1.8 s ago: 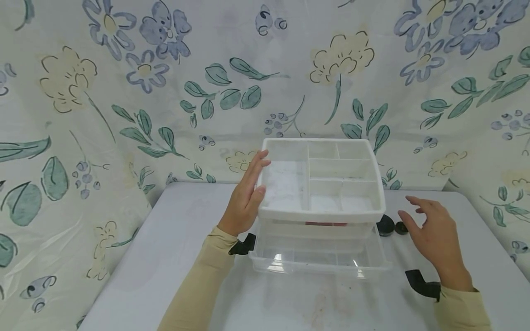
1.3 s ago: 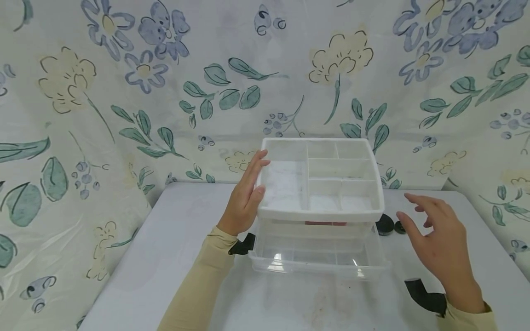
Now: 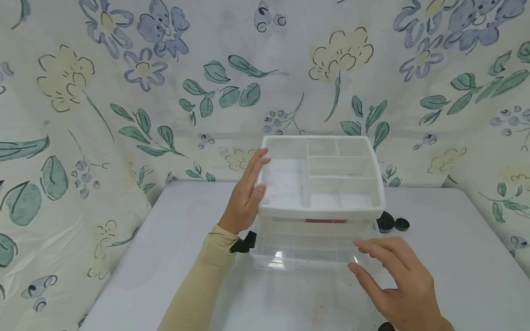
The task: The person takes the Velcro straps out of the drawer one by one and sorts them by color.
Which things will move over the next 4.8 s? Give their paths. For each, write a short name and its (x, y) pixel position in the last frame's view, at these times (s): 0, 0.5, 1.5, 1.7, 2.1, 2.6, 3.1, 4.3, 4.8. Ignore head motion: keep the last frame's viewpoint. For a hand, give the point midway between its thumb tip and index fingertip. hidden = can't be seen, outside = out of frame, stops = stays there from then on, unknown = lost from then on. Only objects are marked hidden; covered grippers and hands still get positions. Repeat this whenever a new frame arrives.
clear plastic top drawer: (320, 249) (320, 249) (320, 249) (320, 249) (321, 247) (320, 244) (320, 239) (319, 227) (319, 224)
right hand: (341, 252) (320, 277) (310, 275) (309, 272) (308, 267) (307, 260) (308, 250) (305, 232) (303, 228)

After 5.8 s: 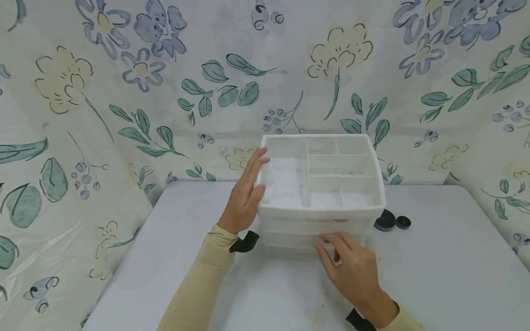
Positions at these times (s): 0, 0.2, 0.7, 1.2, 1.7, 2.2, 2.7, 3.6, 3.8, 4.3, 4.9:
right hand: (304, 241) (302, 245) (298, 252) (296, 253) (295, 250) (297, 247) (297, 247) (298, 248) (298, 249) (299, 256) (300, 262)

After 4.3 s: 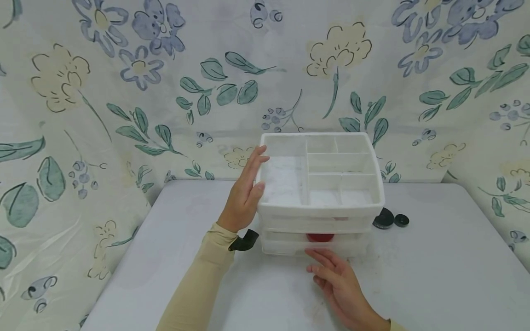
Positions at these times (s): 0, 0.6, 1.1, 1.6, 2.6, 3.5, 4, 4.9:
clear plastic middle drawer: (315, 242) (315, 245) (315, 247) (315, 252) (315, 259) stops
right hand: (299, 254) (299, 261) (300, 266) (299, 272) (300, 285) (286, 300) (288, 299) (302, 260)

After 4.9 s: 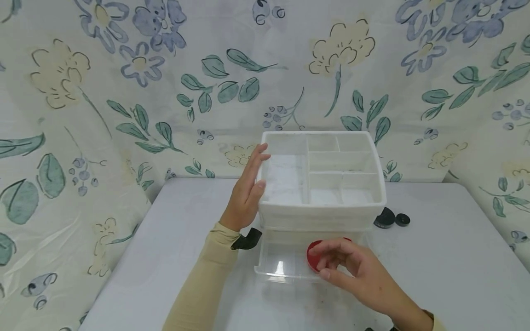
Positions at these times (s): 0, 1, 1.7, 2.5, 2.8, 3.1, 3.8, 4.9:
large red Velcro roll: (321, 256) (321, 256) (322, 255) (324, 255) (322, 254) (323, 253) (327, 251) (342, 248)
right hand: (303, 259) (309, 247) (310, 256) (310, 257) (310, 256) (310, 258) (312, 254) (330, 249)

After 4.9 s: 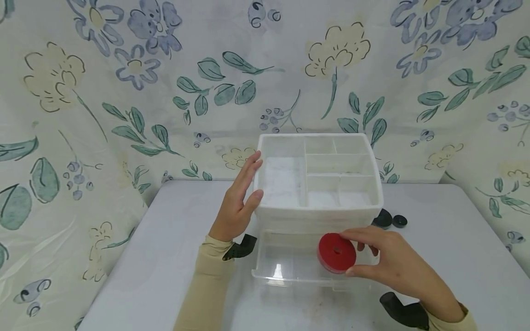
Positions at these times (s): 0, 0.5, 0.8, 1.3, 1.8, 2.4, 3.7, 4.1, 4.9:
large red Velcro roll: (337, 253) (344, 251) (352, 253) (365, 251) (381, 248) (390, 243) (387, 237) (383, 239) (381, 242)
right hand: (327, 251) (334, 250) (342, 252) (356, 251) (373, 247) (382, 242) (376, 239) (373, 241) (370, 243)

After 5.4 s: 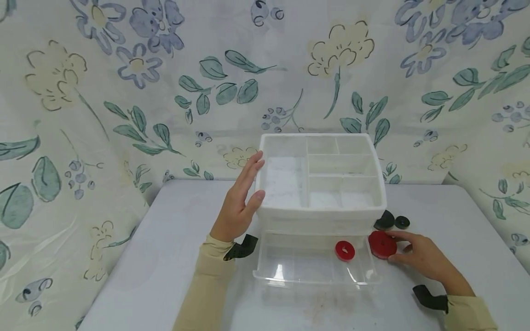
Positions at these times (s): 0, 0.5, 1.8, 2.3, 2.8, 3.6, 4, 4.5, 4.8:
small red Velcro roll: (344, 251) (344, 251) (343, 251) (343, 250) (341, 254) (345, 252) (359, 250) (381, 245) (394, 242)
right hand: (371, 245) (375, 237) (325, 259) (329, 254) (330, 258) (328, 254) (341, 250) (362, 246) (375, 245)

